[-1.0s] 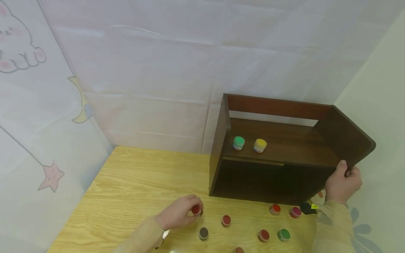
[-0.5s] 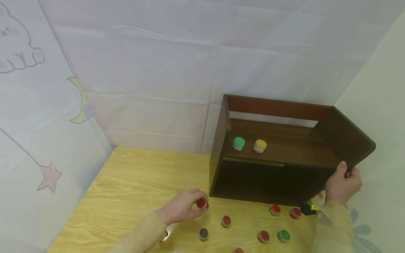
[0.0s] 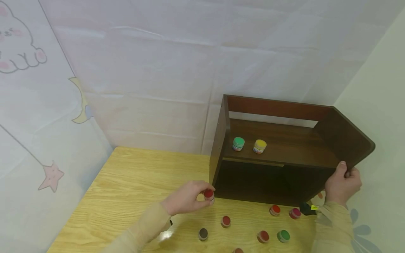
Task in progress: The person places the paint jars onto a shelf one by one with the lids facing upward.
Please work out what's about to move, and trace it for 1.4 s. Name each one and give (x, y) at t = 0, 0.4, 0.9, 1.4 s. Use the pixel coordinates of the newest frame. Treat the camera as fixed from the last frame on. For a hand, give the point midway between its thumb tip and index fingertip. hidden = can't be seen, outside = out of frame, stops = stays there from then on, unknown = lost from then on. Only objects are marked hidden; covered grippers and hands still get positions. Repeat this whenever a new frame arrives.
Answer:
small paint jar with red lid: (209, 195) (213, 185) (220, 175) (229, 159)
left hand: (218, 200) (222, 189) (230, 180) (239, 163)

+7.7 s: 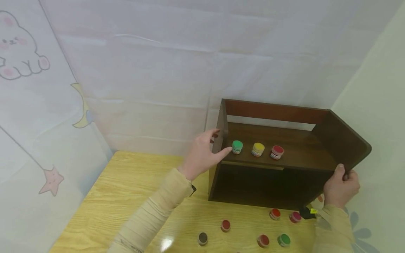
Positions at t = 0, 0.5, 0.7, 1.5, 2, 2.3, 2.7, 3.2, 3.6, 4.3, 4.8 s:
right hand: (347, 168) (347, 165) (349, 166) (360, 166) (352, 161) (341, 161) (310, 171) (273, 189) (254, 196) (237, 205) (231, 213)

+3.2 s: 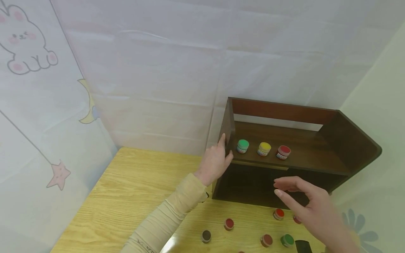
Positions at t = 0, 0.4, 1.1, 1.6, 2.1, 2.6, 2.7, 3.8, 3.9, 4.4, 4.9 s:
small paint jar with red lid: (229, 224) (229, 224) (229, 224) (229, 224) (229, 224) (229, 223) (229, 223) (230, 220) (231, 219) (236, 214) (241, 205)
right hand: (280, 190) (260, 196) (242, 204) (235, 212) (230, 219) (229, 226) (229, 227) (229, 224) (229, 223) (233, 216) (240, 204)

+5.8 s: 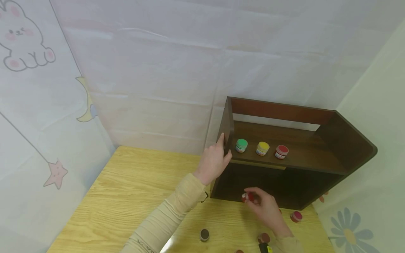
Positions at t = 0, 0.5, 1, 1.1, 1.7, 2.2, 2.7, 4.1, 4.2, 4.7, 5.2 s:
small paint jar with red lid: (247, 197) (255, 195) (260, 194) (261, 193) (271, 190) (281, 187) (288, 184) (309, 163) (309, 162) (307, 157) (304, 157)
right hand: (249, 197) (255, 196) (262, 192) (263, 193) (274, 190) (284, 188) (293, 184) (316, 162) (316, 160) (313, 153) (308, 155)

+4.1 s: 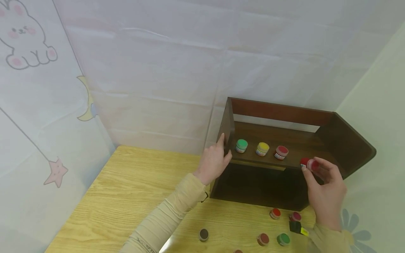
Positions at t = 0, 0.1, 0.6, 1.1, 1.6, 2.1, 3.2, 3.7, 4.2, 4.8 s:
small paint jar with red lid: (308, 164) (308, 163) (306, 157) (303, 157) (301, 157) stops
right hand: (315, 163) (315, 161) (313, 154) (308, 156) (305, 155) (303, 156) (316, 156) (304, 160) (279, 174) (251, 191)

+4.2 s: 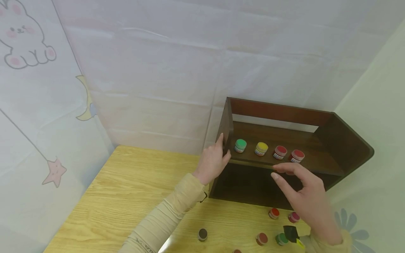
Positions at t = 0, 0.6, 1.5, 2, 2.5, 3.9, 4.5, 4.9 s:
right hand: (278, 173) (249, 190) (230, 199) (224, 202) (219, 208) (206, 234) (203, 239) (203, 240)

